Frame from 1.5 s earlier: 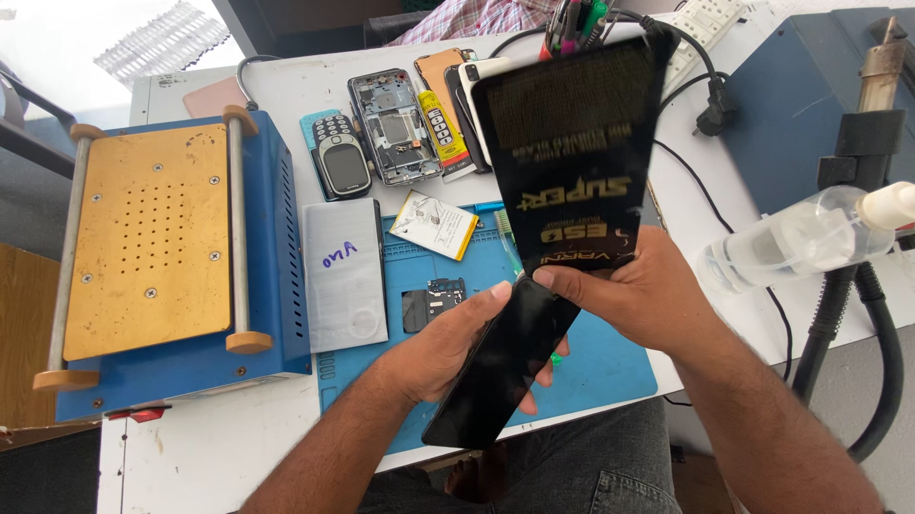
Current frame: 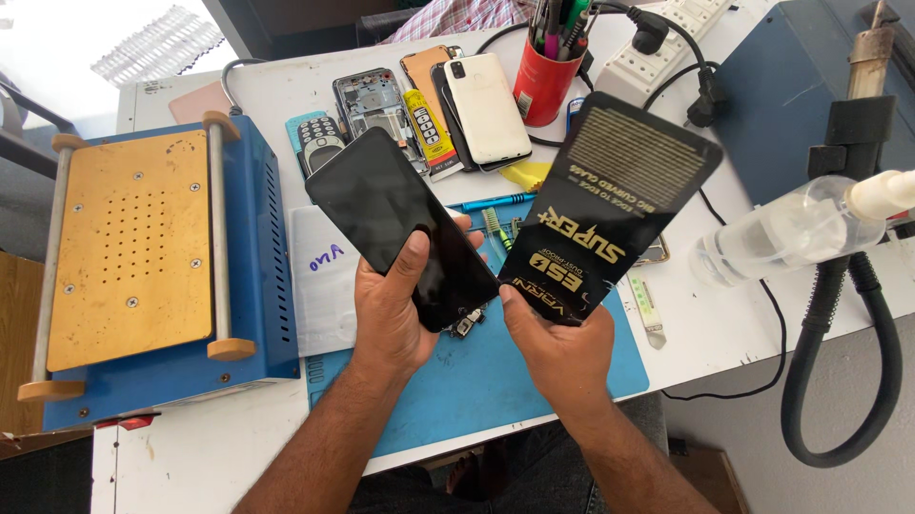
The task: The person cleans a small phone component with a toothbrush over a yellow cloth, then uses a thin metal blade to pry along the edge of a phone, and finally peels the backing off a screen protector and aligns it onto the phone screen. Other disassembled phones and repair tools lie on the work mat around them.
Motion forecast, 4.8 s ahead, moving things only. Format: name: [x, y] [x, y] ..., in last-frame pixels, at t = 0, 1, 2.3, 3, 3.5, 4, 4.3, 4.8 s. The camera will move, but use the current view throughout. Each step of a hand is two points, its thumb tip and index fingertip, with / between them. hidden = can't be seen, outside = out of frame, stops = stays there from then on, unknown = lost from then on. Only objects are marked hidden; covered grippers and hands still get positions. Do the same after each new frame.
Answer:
black smartphone: [403, 228] [427, 237] [469, 253] [460, 272] [456, 277] [483, 300] [464, 322] [475, 323]
screen protector with black and gold backing: [608, 207] [537, 237] [579, 112] [579, 92] [578, 102] [724, 76] [678, 161] [646, 193]
left hand: [422, 238]/[434, 214] [453, 257]/[462, 237] [494, 277]/[493, 265] [449, 260]/[477, 249] [442, 262]/[478, 255] [469, 295]/[502, 281] [446, 296]/[496, 314] [457, 305]/[496, 304]
right hand: [507, 295]/[511, 287] [509, 282]/[518, 270] [523, 217]/[529, 203] [542, 219]/[530, 225] [539, 232]/[528, 238] [648, 196]/[626, 190] [588, 297]/[578, 274] [533, 330]/[540, 296]

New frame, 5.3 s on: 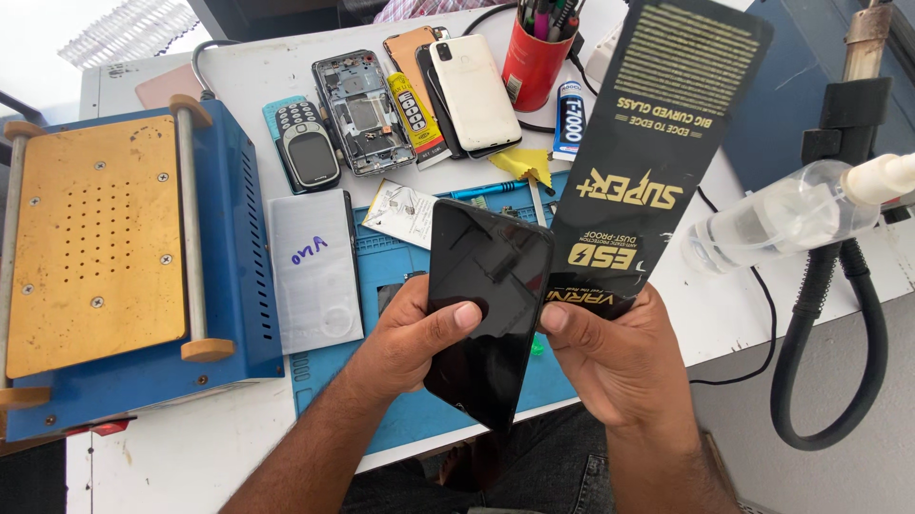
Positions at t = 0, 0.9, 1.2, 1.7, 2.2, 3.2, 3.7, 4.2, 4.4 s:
black smartphone: [485, 310] [492, 309] [487, 289] [439, 247] [391, 229] [395, 262] [379, 263] [379, 271] [378, 271]
screen protector with black and gold backing: [650, 164] [666, 168] [652, 152] [675, 158] [625, 195] [656, 174] [642, 180] [653, 178] [654, 175]
left hand: [467, 309]/[491, 301] [476, 309]/[507, 306] [475, 292]/[501, 290] [428, 242]/[462, 229] [372, 234]/[425, 191] [473, 303]/[439, 203] [471, 300]/[429, 200] [479, 306]/[431, 204] [480, 309]/[427, 202]
right hand: [553, 308]/[553, 268] [555, 305]/[567, 253] [558, 279]/[565, 250] [567, 263]/[573, 243] [524, 284]/[526, 267] [552, 270]/[543, 251] [523, 264]/[526, 258] stops

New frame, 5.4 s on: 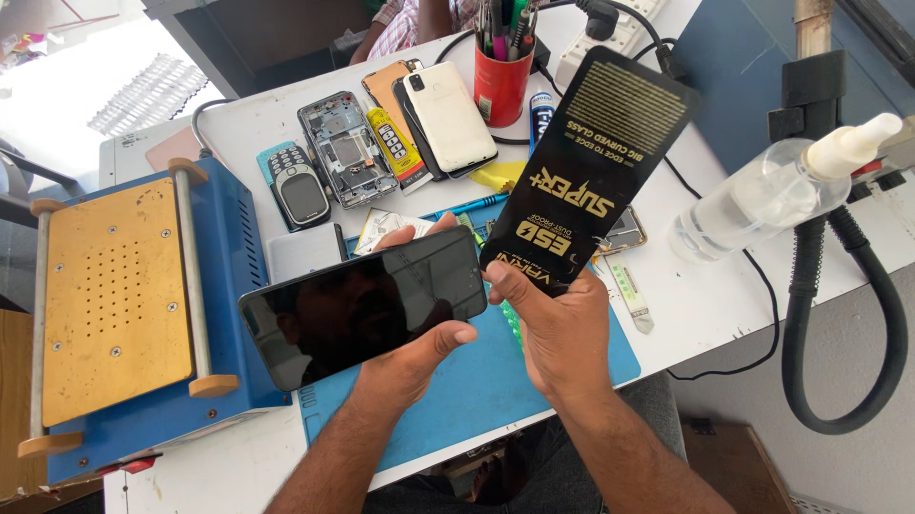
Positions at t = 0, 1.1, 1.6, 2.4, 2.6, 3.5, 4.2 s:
black smartphone: [366, 306] [386, 310] [371, 297] [386, 311] [389, 311] [347, 275] [341, 292]
screen protector with black and gold backing: [586, 174] [617, 184] [592, 192] [629, 217] [635, 214] [587, 262] [535, 394]
left hand: [468, 334]/[416, 226] [478, 327]/[442, 245] [452, 305]/[427, 235] [470, 303]/[455, 252] [470, 306]/[457, 255] [264, 297]/[397, 246] [265, 301]/[393, 298]
right hand: [498, 271]/[505, 261] [514, 267]/[527, 260] [504, 276]/[510, 249] [506, 272]/[516, 258] [510, 272]/[518, 260] [474, 307]/[476, 303] [476, 366]/[477, 345]

